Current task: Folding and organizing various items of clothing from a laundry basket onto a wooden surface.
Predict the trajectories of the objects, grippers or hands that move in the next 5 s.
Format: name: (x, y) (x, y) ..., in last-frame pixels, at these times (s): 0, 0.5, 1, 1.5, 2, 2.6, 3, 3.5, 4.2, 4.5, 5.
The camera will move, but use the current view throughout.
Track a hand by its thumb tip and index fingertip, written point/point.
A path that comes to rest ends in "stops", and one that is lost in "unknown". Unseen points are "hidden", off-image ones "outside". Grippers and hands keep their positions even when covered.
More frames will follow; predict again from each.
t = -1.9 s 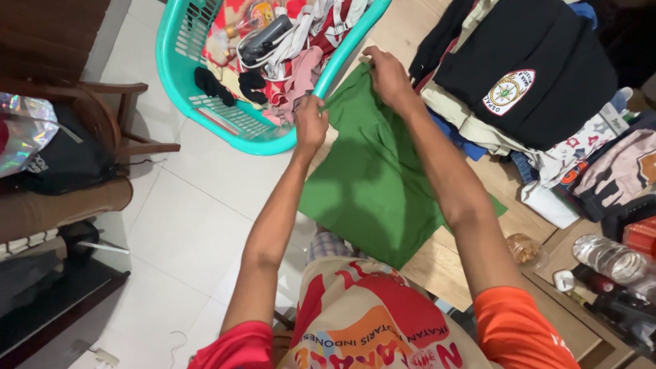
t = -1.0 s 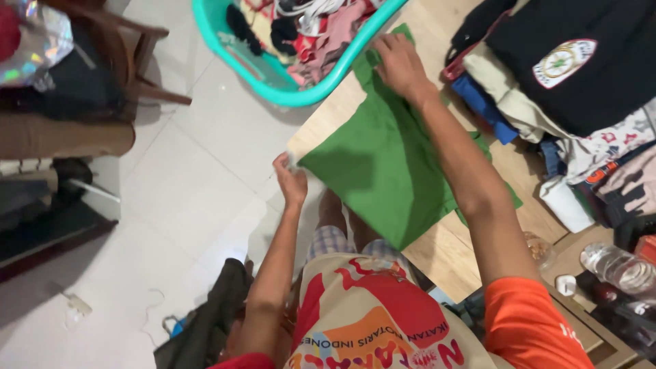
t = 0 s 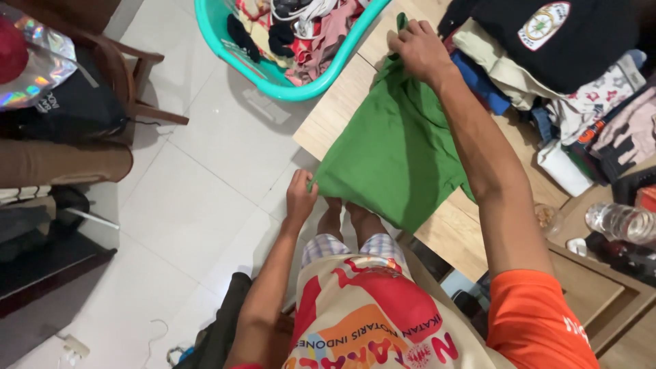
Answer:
green printed T-shirt: (395, 149) (404, 152) (396, 146) (404, 148) (425, 167) (409, 148) (401, 153) (407, 162) (413, 158) (404, 150) (402, 149)
left hand: (314, 183)/(310, 178) (327, 210)/(323, 201) (343, 221)/(343, 208) (362, 211)/(365, 202) (457, 175)/(473, 164) (471, 172)/(484, 174) (487, 180)/(495, 185) (494, 164)/(499, 169) (465, 115)/(480, 120) (424, 96)/(442, 99) (414, 88)/(429, 87)
right hand: (402, 57)/(396, 44) (431, 87)/(430, 81) (429, 130)/(423, 109) (451, 148)/(461, 133) (467, 198)/(491, 187) (426, 230)/(437, 236) (378, 222)/(398, 235) (378, 234)/(383, 238) (341, 228)/(351, 222) (331, 212)/(343, 207) (325, 215)/(337, 211)

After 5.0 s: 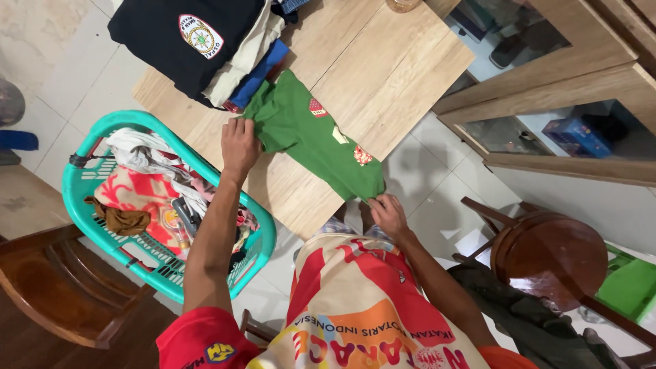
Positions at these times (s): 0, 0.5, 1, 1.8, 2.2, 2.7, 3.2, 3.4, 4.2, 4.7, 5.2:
green printed T-shirt: (311, 136) (308, 134) (314, 115) (327, 125) (344, 127) (351, 136) (329, 137) (315, 131) (297, 106) (290, 106) (289, 107)
left hand: (253, 137)/(251, 126) (247, 143)/(244, 127) (344, 163)/(337, 137) (372, 185)/(358, 185) (385, 177)/(377, 178) (395, 191)/(389, 186) (362, 192)/(358, 181) (343, 180)/(335, 168) (276, 107)/(262, 102) (304, 117)/(285, 99) (299, 120)/(278, 102)
right hand: (373, 208)/(369, 198) (371, 196)/(372, 186) (361, 166)/(356, 139) (390, 156)/(399, 140) (399, 164)/(401, 149) (412, 175)/(410, 162) (403, 165)/(384, 159) (378, 151)/(365, 143) (302, 82)/(298, 65) (299, 114)/(283, 90) (299, 111)/(284, 87)

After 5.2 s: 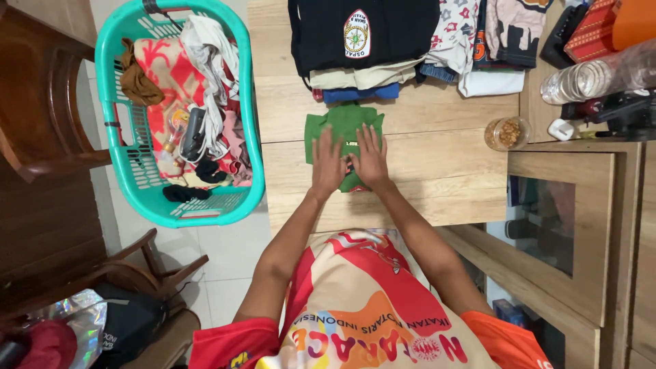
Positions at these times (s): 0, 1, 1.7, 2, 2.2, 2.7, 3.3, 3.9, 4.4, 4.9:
green printed T-shirt: (346, 144) (346, 154) (356, 153) (356, 153) (354, 153) (347, 154) (348, 148) (349, 149) (363, 160) (363, 166)
left hand: (345, 159)/(343, 134) (327, 148)/(325, 135) (342, 142)/(348, 136) (335, 137)/(340, 132) (340, 146)/(344, 142) (329, 155)/(320, 142) (349, 160)/(349, 133) (344, 153)/(323, 141) (372, 176)/(376, 162) (341, 165)/(331, 152)
right hand: (351, 154)/(358, 127) (357, 141)/(353, 131) (383, 179)/(377, 174) (385, 186)/(378, 181) (374, 175)/(372, 167) (349, 132)/(356, 108) (350, 153)/(356, 126) (352, 155)/(360, 133) (394, 151)/(369, 153) (375, 164)/(399, 150)

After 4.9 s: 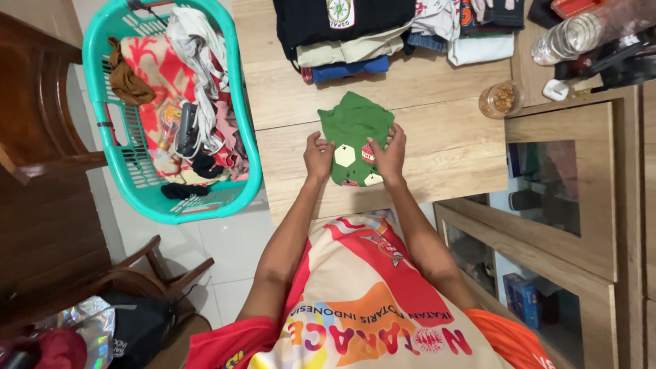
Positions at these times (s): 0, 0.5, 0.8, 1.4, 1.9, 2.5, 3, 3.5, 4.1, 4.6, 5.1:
green printed T-shirt: (356, 139) (361, 146) (369, 149) (460, 91) outside outside outside outside stops
left hand: (334, 142)/(324, 131) (352, 141)/(344, 134) (366, 138)/(359, 129) (453, 76)/(459, 72) outside outside (495, 4)/outside (434, 94)/(430, 61) (278, 206)/(253, 195) (234, 214)/(212, 204) (208, 177)/(193, 168)
right hand: (368, 138)/(391, 122) (372, 139)/(385, 130) (382, 144)/(388, 134) (489, 84)/(502, 70) outside outside outside (452, 77)/(465, 43) (297, 188)/(286, 167) (242, 196)/(228, 178) (216, 168)/(208, 153)

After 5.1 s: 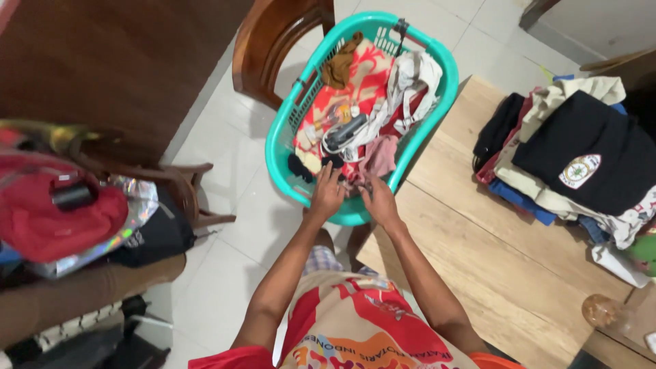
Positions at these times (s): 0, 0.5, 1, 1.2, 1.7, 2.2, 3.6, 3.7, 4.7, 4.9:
mustard brown underwear: (339, 66) (339, 66) (342, 73) (339, 85) (345, 123) (410, 150) (499, 238) (494, 238) (487, 265) (487, 263)
left hand: (343, 184)/(339, 168) (322, 100)/(327, 83) (328, 95)/(331, 79) (326, 101)/(327, 80) (341, 124)/(341, 111) (398, 133)/(390, 133) (469, 231)/(494, 214) (468, 232)/(488, 219) (456, 254)/(463, 247) (467, 246)/(471, 243)
right hand: (360, 188)/(365, 173) (332, 96)/(334, 82) (334, 94)/(337, 88) (330, 101)/(339, 94) (352, 100)/(353, 102) (440, 136)/(442, 147) (464, 262)/(483, 255) (472, 267)/(482, 259) (495, 297)/(501, 293) (517, 299)/(518, 297)

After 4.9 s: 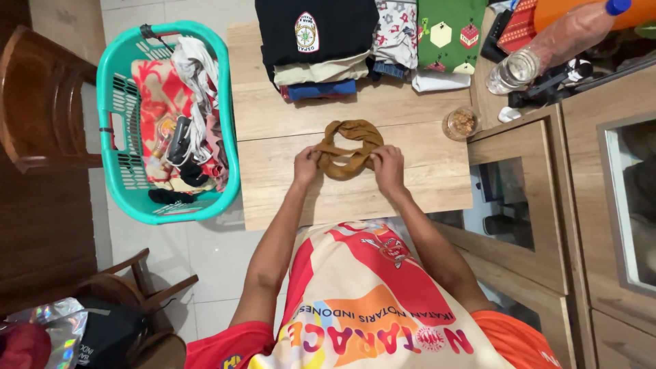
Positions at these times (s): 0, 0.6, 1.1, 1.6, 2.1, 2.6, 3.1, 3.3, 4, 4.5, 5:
mustard brown underwear: (348, 150) (353, 157) (352, 154) (339, 150) (338, 142) (338, 135) (343, 140) (346, 131) (342, 144) (352, 135) (347, 135)
left hand: (320, 150)/(322, 146) (306, 133)/(322, 137) (354, 148)/(357, 147) (319, 135)/(326, 136) (292, 126)/(299, 127) (335, 145)/(328, 130) (311, 124)/(311, 112) (319, 129)/(318, 122) (281, 119)/(283, 113) (289, 126)/(289, 118) (292, 118)/(288, 123)
right hand: (373, 156)/(374, 154) (398, 138)/(394, 138) (346, 166)/(343, 152) (332, 156)/(332, 144) (370, 133)/(379, 120) (348, 144)/(343, 127) (376, 119)/(368, 110) (378, 119)/(372, 109) (403, 146)/(407, 137) (412, 120)/(417, 127) (414, 117)/(416, 113)

